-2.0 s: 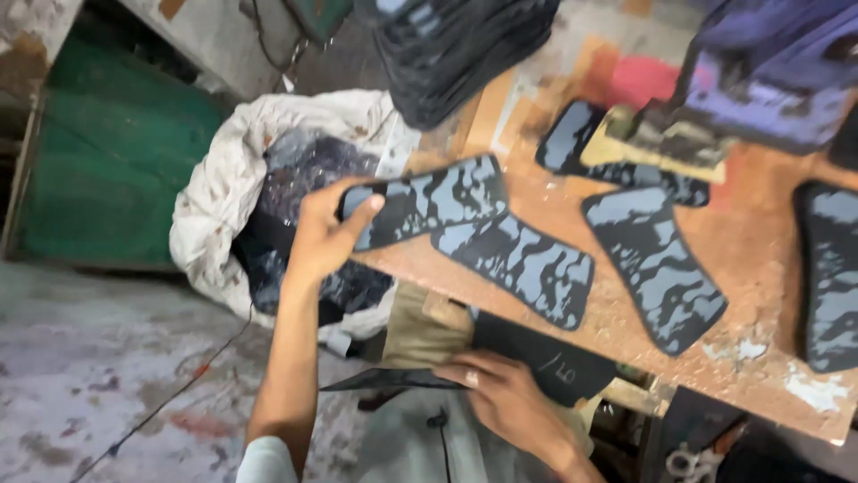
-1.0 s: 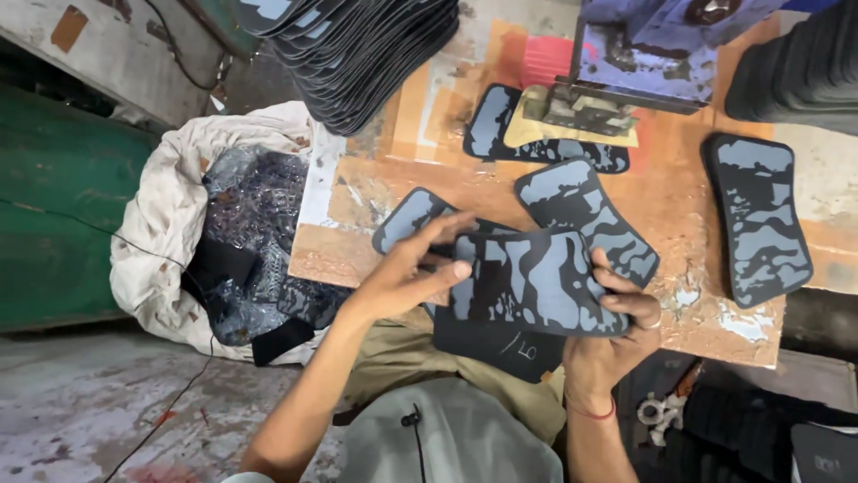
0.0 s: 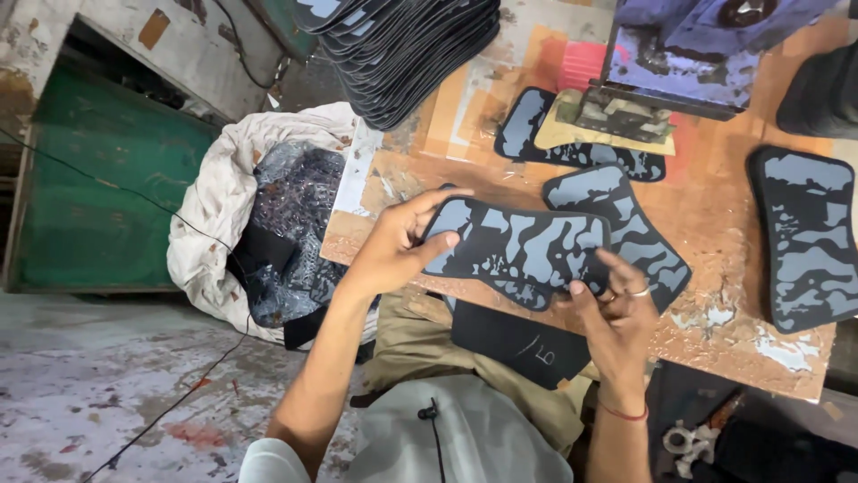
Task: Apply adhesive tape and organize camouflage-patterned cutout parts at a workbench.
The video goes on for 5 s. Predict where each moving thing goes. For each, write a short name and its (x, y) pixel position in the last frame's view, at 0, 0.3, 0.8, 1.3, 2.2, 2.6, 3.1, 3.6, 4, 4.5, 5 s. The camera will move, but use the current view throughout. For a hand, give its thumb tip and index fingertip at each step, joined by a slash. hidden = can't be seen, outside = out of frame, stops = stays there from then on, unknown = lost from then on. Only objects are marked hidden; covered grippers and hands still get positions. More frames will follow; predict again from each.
camouflage cutout pad: (516, 246) (521, 266) (527, 255) (518, 251) (508, 250) (499, 251) (800, 220) hidden outside stops
camouflage cutout pad: (516, 288) (516, 288) (516, 288) (516, 288) (516, 288) (516, 288) (495, 245) (484, 242) (467, 215) (447, 138) (283, 274)
camouflage cutout pad: (621, 231) (621, 231) (621, 231) (621, 231) (621, 231) (621, 231) (621, 231) (621, 231) (621, 231) (621, 259) (623, 256)
left hand: (457, 239)/(469, 197) (450, 243)/(468, 231) (439, 240)/(455, 243) (433, 238)/(446, 242) (421, 230)/(429, 235) (412, 234)/(423, 238) (456, 214)/(439, 164) (438, 221)/(435, 208) (410, 193)/(413, 175) (358, 108)/(355, 84) (247, 294)/(239, 286)
right hand: (575, 284)/(598, 251) (577, 295)/(586, 291) (582, 297)/(590, 305) (570, 291)/(582, 293) (575, 293)/(598, 268) (552, 298)/(560, 266) (852, 304)/outside unknown

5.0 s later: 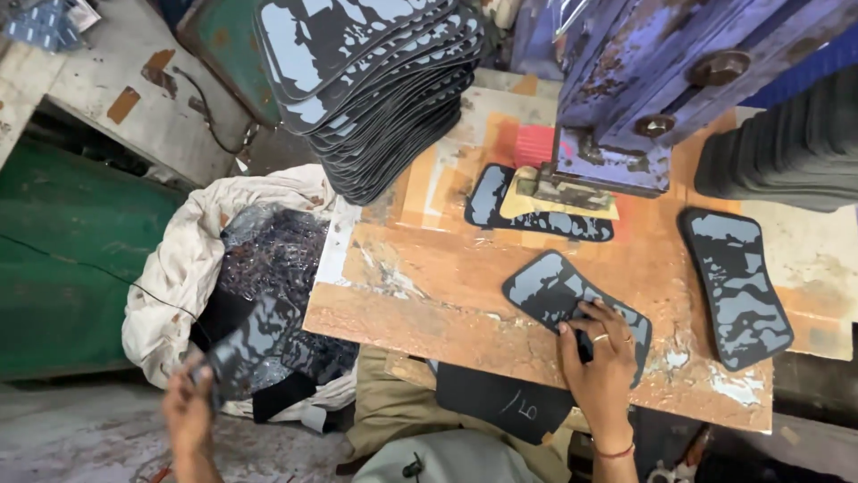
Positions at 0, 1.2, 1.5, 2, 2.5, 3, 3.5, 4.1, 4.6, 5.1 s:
camouflage cutout pad: (579, 311) (574, 318) (579, 294) (566, 337) (574, 315) (588, 312) (569, 317) (569, 322) (574, 318) (572, 308)
left hand: (212, 372)/(204, 364) (398, 259)/(389, 274) (409, 243)/(388, 254) (396, 291)/(394, 299) (412, 276)/(398, 286) (418, 266)/(409, 275) (434, 263)/(425, 235) (485, 255)/(485, 223) (489, 364)/(501, 328) (619, 480)/(641, 442)
right hand: (566, 326)/(575, 326) (565, 335)/(573, 331) (570, 324)/(576, 322) (562, 357)/(568, 353) (572, 332)/(579, 329) (583, 324)/(589, 320) (546, 315)/(552, 301) (507, 266)/(529, 226) (539, 343)/(553, 322) (548, 318)/(558, 315)

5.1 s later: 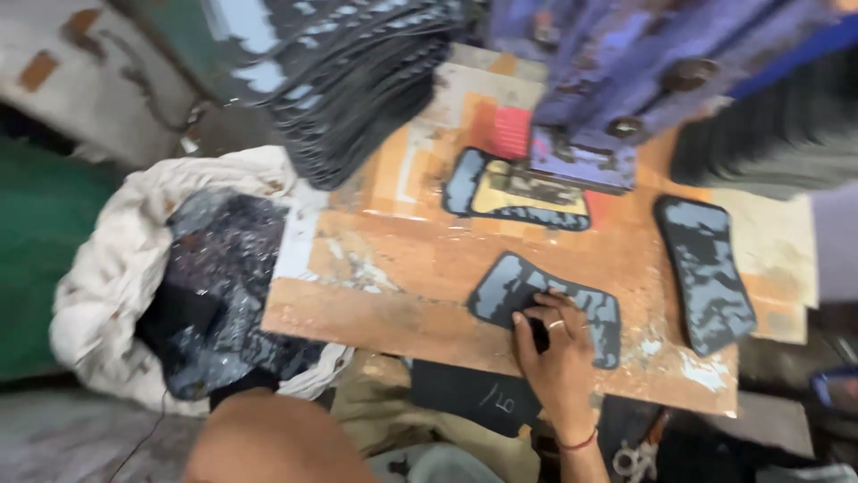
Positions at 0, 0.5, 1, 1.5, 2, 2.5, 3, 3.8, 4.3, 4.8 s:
camouflage cutout pad: (512, 205) (512, 205) (365, 280) (364, 296) (386, 287) (302, 17) (293, 41) (293, 41) (293, 41) hidden
camouflage cutout pad: (544, 309) (528, 305) (527, 275) (501, 221) (510, 226) (510, 226) (519, 209) (373, 288) (372, 302) outside
camouflage cutout pad: (706, 274) (706, 274) (706, 274) (706, 274) (706, 274) (690, 280) (525, 296) (512, 216) (506, 222) (506, 222)
camouflage cutout pad: hidden hidden hidden hidden hidden hidden (701, 299) (701, 299) (701, 299) (680, 283)
left hand: outside/(618, 446) (431, 224)/(412, 192) (316, 291)/(314, 273) (324, 304)/(322, 295) (338, 294)/(330, 285) (231, 24)/outside (460, 191)/(436, 191) (333, 289)/(331, 289) (333, 301)/(332, 295) outside
right hand: (520, 318)/(530, 315) (498, 321)/(507, 317) (459, 349)/(481, 286) (430, 278)/(450, 226) (500, 349)/(516, 308) (671, 306)/(683, 287) (483, 330)/(499, 297) (437, 275)/(462, 223) (477, 352)/(494, 306) (645, 291)/(670, 267)

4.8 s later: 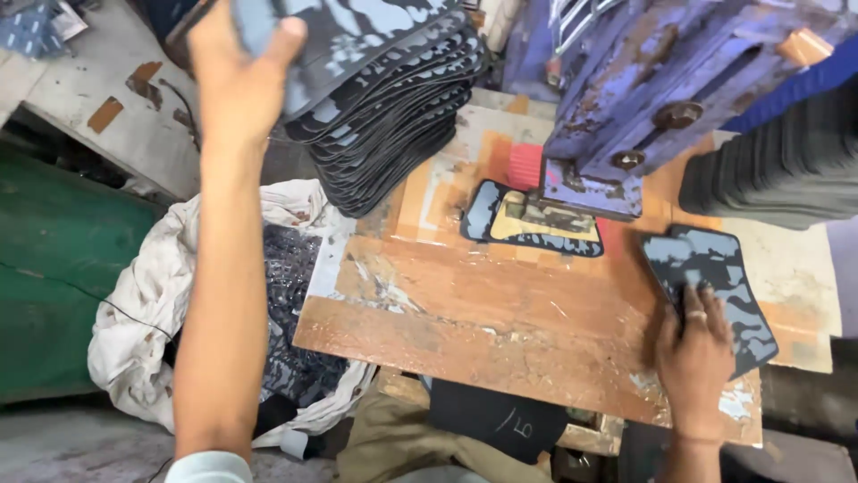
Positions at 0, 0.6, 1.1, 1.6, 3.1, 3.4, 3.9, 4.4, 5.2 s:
camouflage cutout pad: (342, 34) (352, 79) (352, 79) (352, 79) hidden hidden hidden hidden hidden
camouflage cutout pad: (530, 233) (545, 232) (388, 302) (414, 302) (359, 73) (359, 73) (359, 73) (359, 73) hidden
camouflage cutout pad: (704, 298) (547, 316) (548, 253) (531, 236) (542, 232) (389, 294) (409, 322) (405, 311) (362, 64)
camouflage cutout pad: hidden (721, 305) (721, 305) (721, 305) (543, 308) (547, 289) (541, 245) stops
camouflage cutout pad: hidden hidden hidden hidden (726, 307) (726, 307) (726, 307) (726, 307) (549, 315)
left hand: (291, 27)/(271, 6) (491, 211)/(474, 200) (346, 303)/(346, 289) (376, 294)/(365, 298) (495, 216)/(477, 218) (351, 290)/(351, 276) (377, 302)/(374, 299) (368, 299)/(363, 294) (457, 243)/(442, 198)
right hand: (671, 309)/(696, 288) (503, 339)/(521, 310) (480, 316)/(502, 262) (482, 312)/(499, 265) (486, 357)/(508, 319) (482, 360)/(507, 303) (480, 301)/(502, 254) (509, 364)/(531, 320) (521, 342)/(539, 312)

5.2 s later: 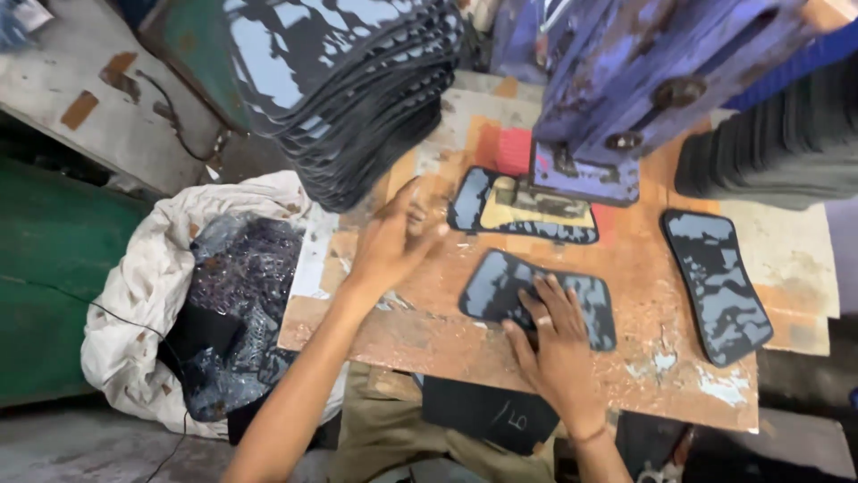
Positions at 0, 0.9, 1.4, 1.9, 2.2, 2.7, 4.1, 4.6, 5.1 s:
camouflage cutout pad: (520, 223) (380, 299) (384, 302) (307, 65) outside outside hidden hidden hidden
camouflage cutout pad: (538, 299) (512, 222) (520, 225) (520, 225) (520, 225) (524, 225) outside hidden hidden
camouflage cutout pad: (717, 286) (717, 286) (717, 286) (713, 280) (630, 301) (561, 304) (555, 299) (602, 234) (558, 301)
left hand: (439, 226)/(420, 179) (349, 292)/(344, 291) (351, 294)/(346, 293) (252, 76)/(240, 46) (282, 108)/(235, 64) (480, 210)/(467, 203) (342, 97)/outside unknown
right hand: (511, 324)/(528, 292) (454, 276)/(474, 225) (493, 348)/(508, 300) (667, 285)/(715, 261) (614, 322)/(627, 297) (525, 327)/(536, 305) (525, 319)/(537, 300) (568, 264)/(582, 250) (531, 328)/(540, 307)

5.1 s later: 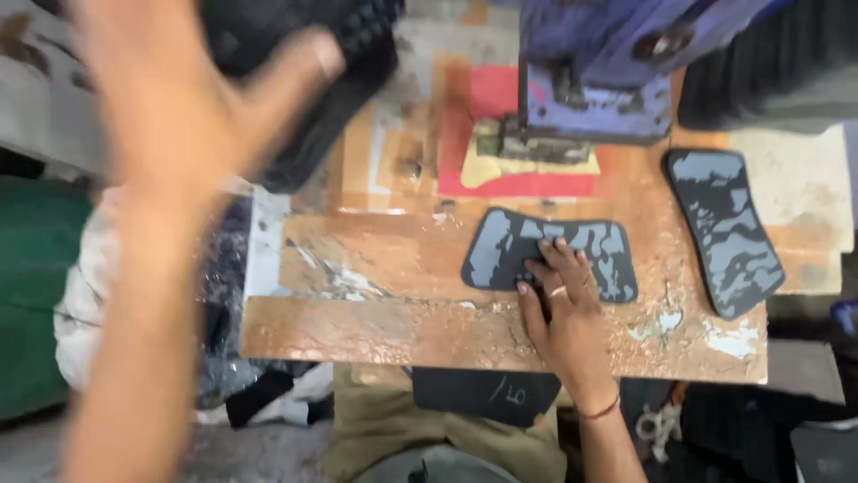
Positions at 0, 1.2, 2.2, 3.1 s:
camouflage cutout pad: (550, 256) (498, 162) (498, 162) (355, 277)
camouflage cutout pad: (724, 231) (724, 231) (633, 246) (491, 167)
right hand: (522, 289)/(530, 265) (466, 295)/(475, 238) (625, 274)/(628, 251) (432, 233)/(452, 172)

